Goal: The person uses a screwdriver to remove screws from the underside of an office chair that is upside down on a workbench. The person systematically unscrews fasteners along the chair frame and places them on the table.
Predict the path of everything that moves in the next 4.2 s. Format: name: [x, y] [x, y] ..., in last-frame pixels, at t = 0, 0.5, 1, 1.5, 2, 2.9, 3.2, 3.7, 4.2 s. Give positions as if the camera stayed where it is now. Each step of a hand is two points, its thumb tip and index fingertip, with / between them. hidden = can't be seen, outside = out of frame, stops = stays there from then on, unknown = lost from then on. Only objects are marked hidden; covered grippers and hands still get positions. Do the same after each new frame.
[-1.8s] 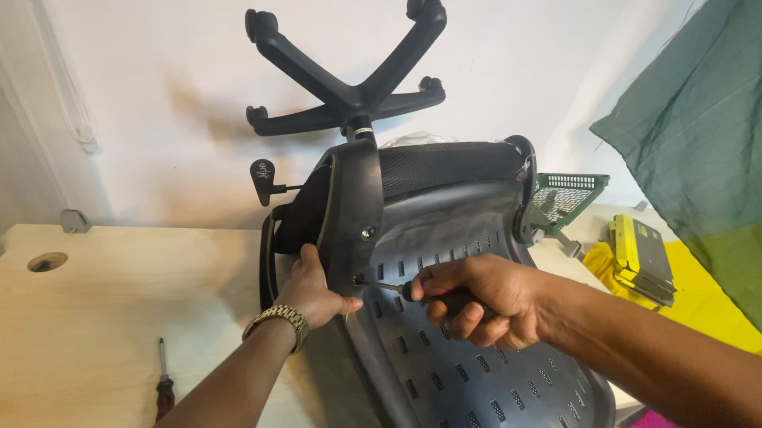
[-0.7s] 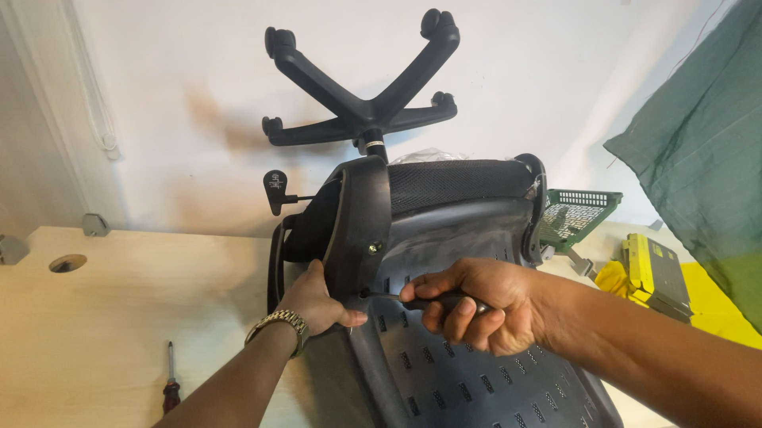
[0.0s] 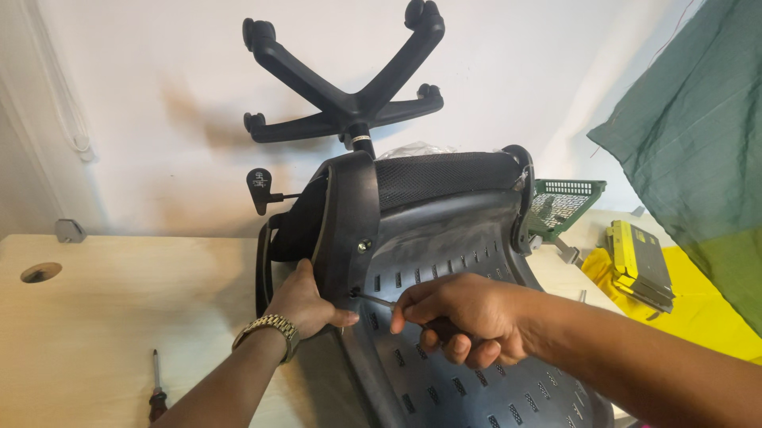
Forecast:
black-handled screwdriver: [417, 315] [409, 307] [402, 316] [420, 308] [417, 311] [419, 295] [409, 317] [421, 303] [401, 312]
black office chair: [411, 235] [409, 237] [410, 245] [417, 240] [430, 245] stops
left hand: [356, 321]/[315, 275] [356, 325]/[320, 286] [353, 322]/[319, 290] [356, 309]/[321, 274] [364, 312]/[319, 277] [347, 306]/[313, 266] [351, 327]/[305, 262] [386, 281]/[397, 298] [386, 289]/[397, 306]
right hand: [414, 317]/[402, 330] [415, 322]/[410, 337] [408, 336]/[396, 304] [437, 299]/[436, 313] [444, 341]/[422, 307] [432, 283]/[420, 288] [446, 351]/[422, 348] [421, 328]/[446, 291] [436, 346]/[424, 317]

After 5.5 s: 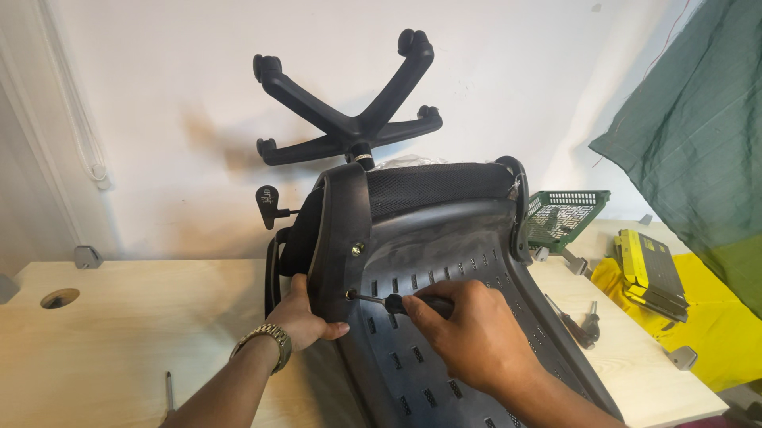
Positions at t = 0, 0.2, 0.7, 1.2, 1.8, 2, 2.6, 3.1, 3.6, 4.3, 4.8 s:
black-handled screwdriver: [398, 304] [396, 299] [394, 297] [400, 290] [404, 292] [410, 292] [407, 299] [402, 301] [390, 304] [390, 309] [394, 312]
left hand: [346, 330]/[313, 287] [346, 330]/[314, 289] [347, 326]/[305, 297] [377, 277]/[388, 295] [384, 272]/[392, 297] [381, 278]/[390, 294] [387, 280]/[393, 301] [367, 288]/[359, 302] [354, 322]/[309, 272] [379, 291]/[392, 313] [344, 325]/[296, 268]
right hand: [400, 298]/[417, 303] [405, 294]/[420, 300] [421, 317]/[397, 292] [402, 295]/[418, 280] [418, 310]/[404, 280] [403, 304]/[410, 282] [411, 334]/[398, 324] [416, 282]/[414, 287] [409, 329]/[390, 326] [399, 297]/[402, 309] [429, 299]/[413, 325]

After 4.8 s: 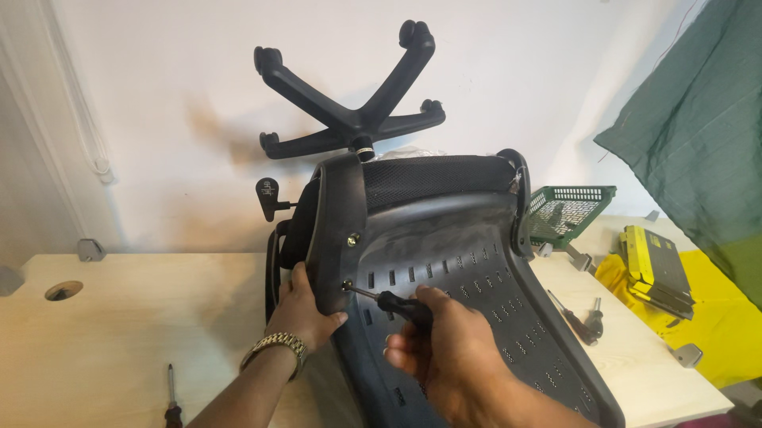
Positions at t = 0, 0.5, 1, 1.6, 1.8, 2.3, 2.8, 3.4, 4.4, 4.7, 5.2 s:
left hand: [343, 317]/[297, 260] [345, 316]/[298, 261] [347, 316]/[302, 262] [343, 288]/[319, 284] [371, 284]/[374, 308] [332, 295]/[293, 262] [341, 308]/[310, 280] [371, 284]/[372, 303] [367, 278]/[366, 298] [347, 312]/[310, 266] [345, 307]/[308, 274]
right hand: [428, 290]/[411, 316] [429, 299]/[405, 303] [419, 280]/[405, 294] [402, 342]/[383, 322] [387, 334]/[383, 303] [411, 293]/[402, 296] [409, 316]/[382, 306] [402, 288]/[398, 300] [401, 288]/[395, 293] [422, 282]/[404, 280] [423, 347]/[388, 327]

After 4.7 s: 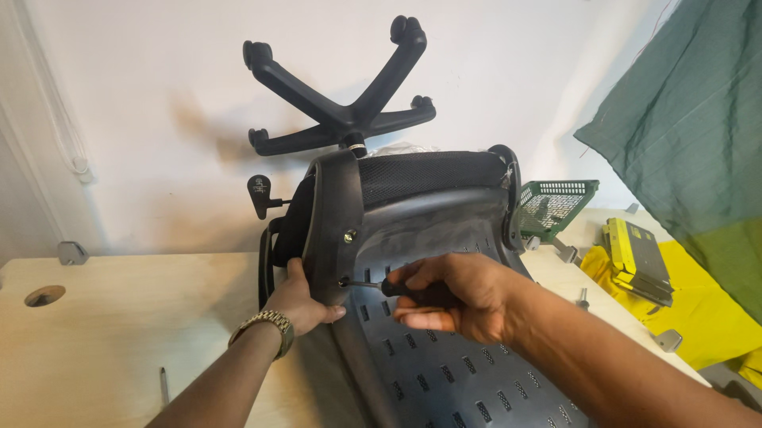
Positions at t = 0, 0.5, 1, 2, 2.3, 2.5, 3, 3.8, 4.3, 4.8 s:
black-handled screwdriver: [395, 288] [384, 304] [379, 296] [367, 308] [374, 295] [387, 295] [387, 296] [371, 298] [363, 294] [370, 277]
black office chair: [396, 231] [396, 231] [396, 231] [396, 231] [396, 231] [385, 234] [378, 233] stops
left hand: [342, 310]/[302, 265] [340, 306]/[301, 274] [368, 282]/[380, 296] [342, 324]/[301, 284] [341, 326]/[301, 283] [339, 321]/[304, 274] [327, 287]/[327, 280] stops
right hand: [418, 279]/[400, 276] [421, 344]/[385, 324] [386, 304]/[380, 298] [393, 345]/[375, 333] [369, 303]/[372, 288] [406, 291]/[397, 291] [402, 286]/[395, 302] [378, 312]/[371, 291] [368, 307]/[382, 297] [391, 283]/[397, 253]

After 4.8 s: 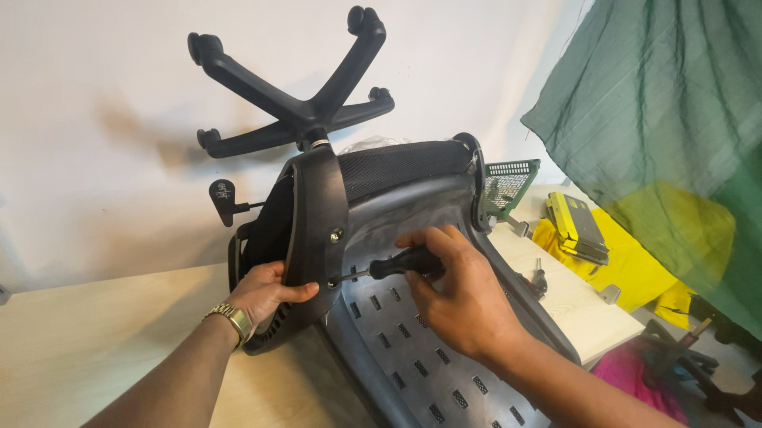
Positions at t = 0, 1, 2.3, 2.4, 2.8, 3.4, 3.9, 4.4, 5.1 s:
black-handled screwdriver: [383, 269] [387, 270] [386, 267] [387, 265] [391, 266] [389, 261] [393, 254] [417, 238] [423, 228]
black office chair: [377, 224] [380, 221] [382, 222] [382, 222] [384, 222] [381, 221] [381, 222] [385, 220] [400, 221]
left hand: [318, 292]/[314, 280] [319, 292]/[313, 279] [321, 291]/[315, 279] [321, 291]/[315, 280] [321, 289]/[315, 279] [323, 289]/[314, 278] [321, 289]/[315, 277] [326, 284]/[314, 259] [337, 257]/[323, 233]
right hand: [407, 272]/[406, 242] [408, 260]/[407, 239] [401, 251]/[407, 232] [400, 255]/[400, 232] [410, 246]/[415, 219] [405, 250]/[399, 215] [412, 233]/[415, 224] [453, 225]/[447, 227] [444, 237]/[440, 216]

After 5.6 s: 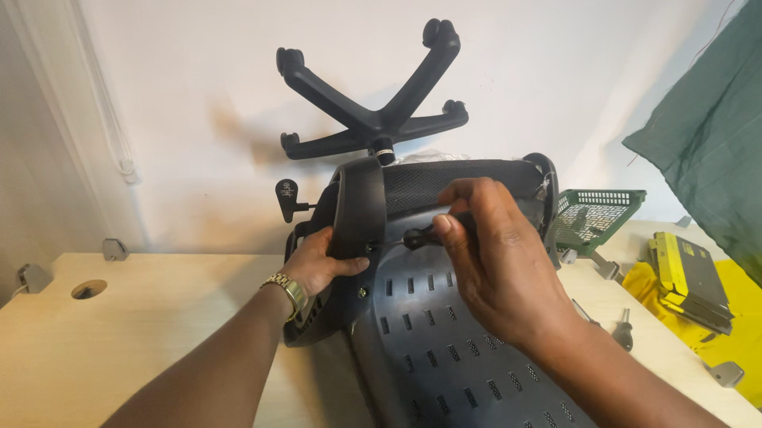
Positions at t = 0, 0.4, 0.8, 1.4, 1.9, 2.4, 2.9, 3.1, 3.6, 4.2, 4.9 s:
black-handled screwdriver: [418, 239] [411, 226] [404, 231] [401, 232] [438, 247] [446, 289] [442, 304] [433, 306] [412, 305] [403, 320] [420, 322]
left hand: [370, 266]/[360, 239] [366, 266]/[356, 238] [366, 265]/[354, 239] [363, 264]/[355, 242] [363, 262]/[357, 239] [351, 293]/[321, 259] [361, 303]/[319, 257] [359, 300]/[321, 259] [359, 300]/[324, 268] [358, 306]/[326, 270] [350, 308]/[341, 275]
right hand: [441, 226]/[449, 197] [436, 221]/[445, 193] [416, 225]/[433, 201] [420, 225]/[427, 196] [481, 235]/[478, 235] [496, 279]/[488, 281] [470, 288]/[472, 299] [445, 313]/[459, 307] [418, 307]/[445, 308] [415, 324]/[435, 335] [439, 319]/[453, 334]

